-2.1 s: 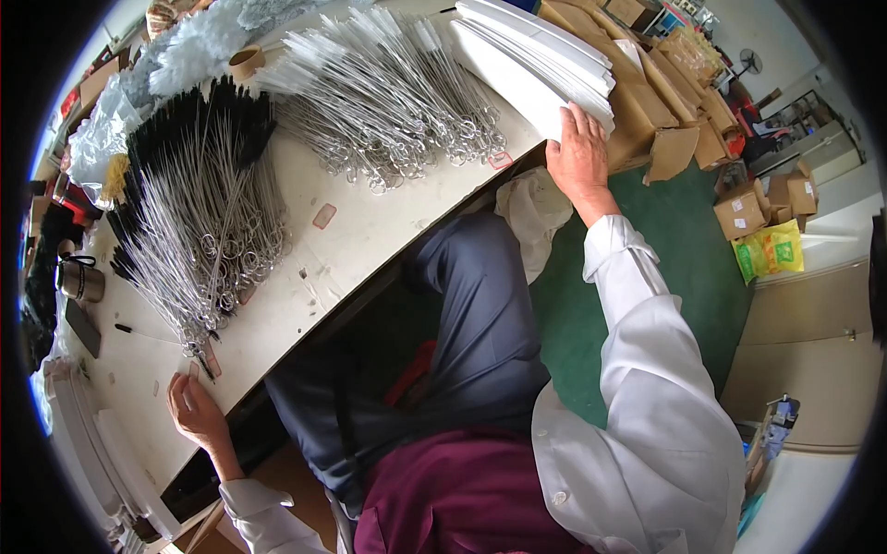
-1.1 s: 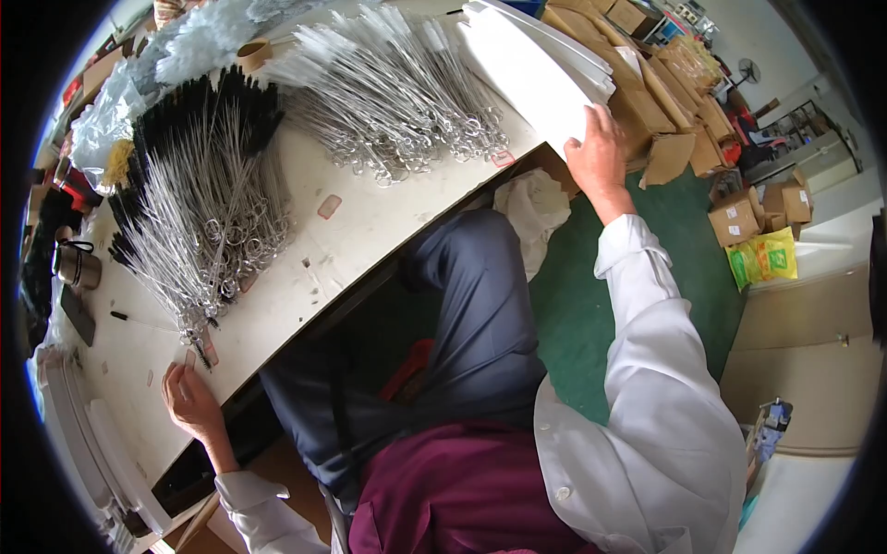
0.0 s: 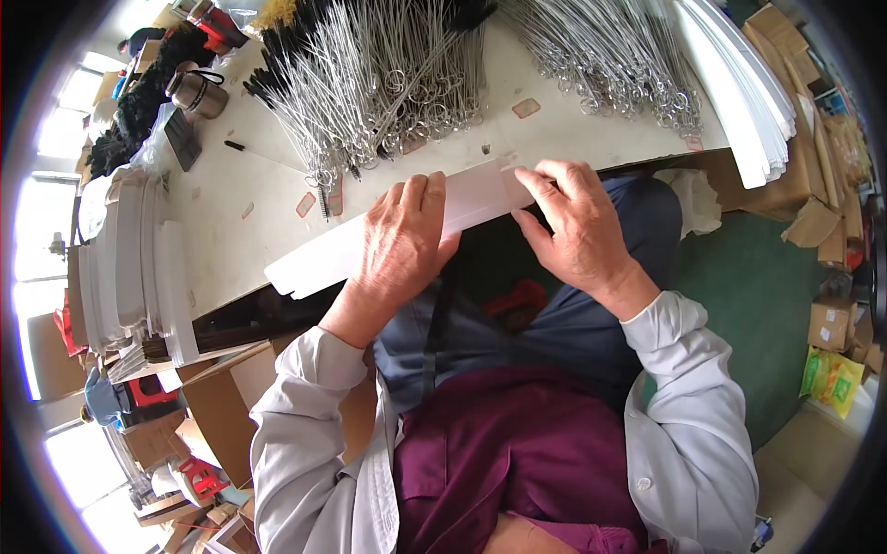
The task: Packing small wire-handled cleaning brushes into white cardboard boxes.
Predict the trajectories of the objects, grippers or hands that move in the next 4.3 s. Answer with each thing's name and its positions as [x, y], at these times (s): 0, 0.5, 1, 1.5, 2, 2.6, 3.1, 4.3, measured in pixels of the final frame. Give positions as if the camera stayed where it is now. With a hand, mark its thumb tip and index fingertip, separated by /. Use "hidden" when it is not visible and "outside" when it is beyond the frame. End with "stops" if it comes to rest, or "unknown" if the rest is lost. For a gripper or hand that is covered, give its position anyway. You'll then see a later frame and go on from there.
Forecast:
long white cardboard box: [402, 226] [405, 241] [411, 246] [425, 244] [438, 232] [433, 187] [436, 200] [443, 250]
left hand: [450, 232]/[442, 174] [454, 240]/[451, 188] [454, 253]/[456, 202] [469, 252]/[468, 198] [454, 253]/[444, 197] [432, 211]/[409, 165] [427, 228]/[415, 187] [457, 285]/[427, 249]
right hand: [528, 214]/[523, 170] [503, 217]/[505, 204] [511, 209]/[498, 226] [497, 236]/[479, 189] [494, 234]/[481, 187] [500, 183]/[474, 142] [477, 208]/[458, 166] [492, 253]/[496, 215]

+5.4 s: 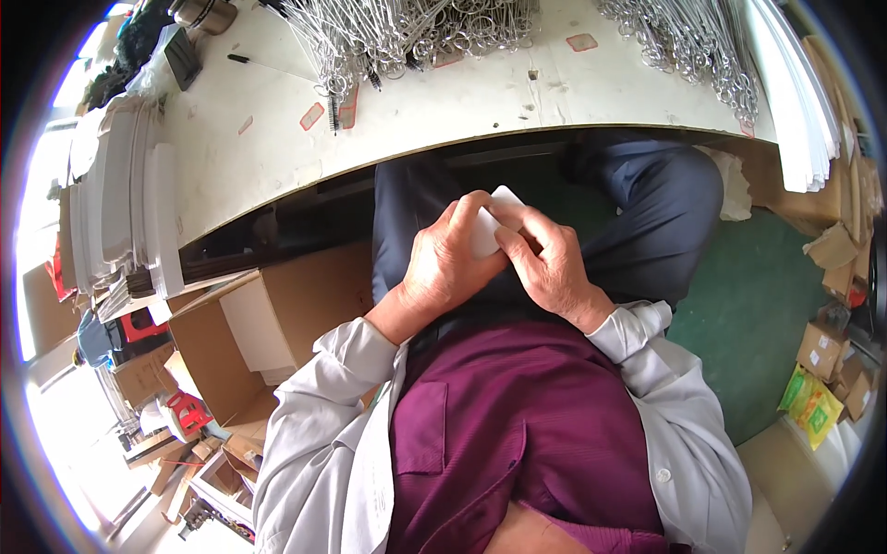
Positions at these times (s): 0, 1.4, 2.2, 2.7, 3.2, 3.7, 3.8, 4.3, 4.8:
long white cardboard box: [488, 226] [488, 248] [477, 243] [469, 236] [252, 211] [221, 191] stops
small bunch of black-tipped wire brushes: hidden hidden hidden hidden hidden hidden hidden [492, 7] [546, 51]
left hand: [503, 244]/[487, 196] [501, 264]/[484, 225] [492, 258]/[471, 215] [486, 254]/[465, 212] [274, 176]/[244, 167] [394, 75]/[367, 56] [411, 69]/[387, 50] [460, 101]/[432, 96] [492, 162]/[496, 163]
right hand: [496, 234]/[494, 222] [502, 222]/[504, 231] [484, 254]/[485, 214] [488, 239]/[486, 204] [545, 92]/[546, 81] [549, 86]/[549, 80] [546, 88]/[545, 81] [543, 80]/[540, 81] [534, 61]/[502, 61]

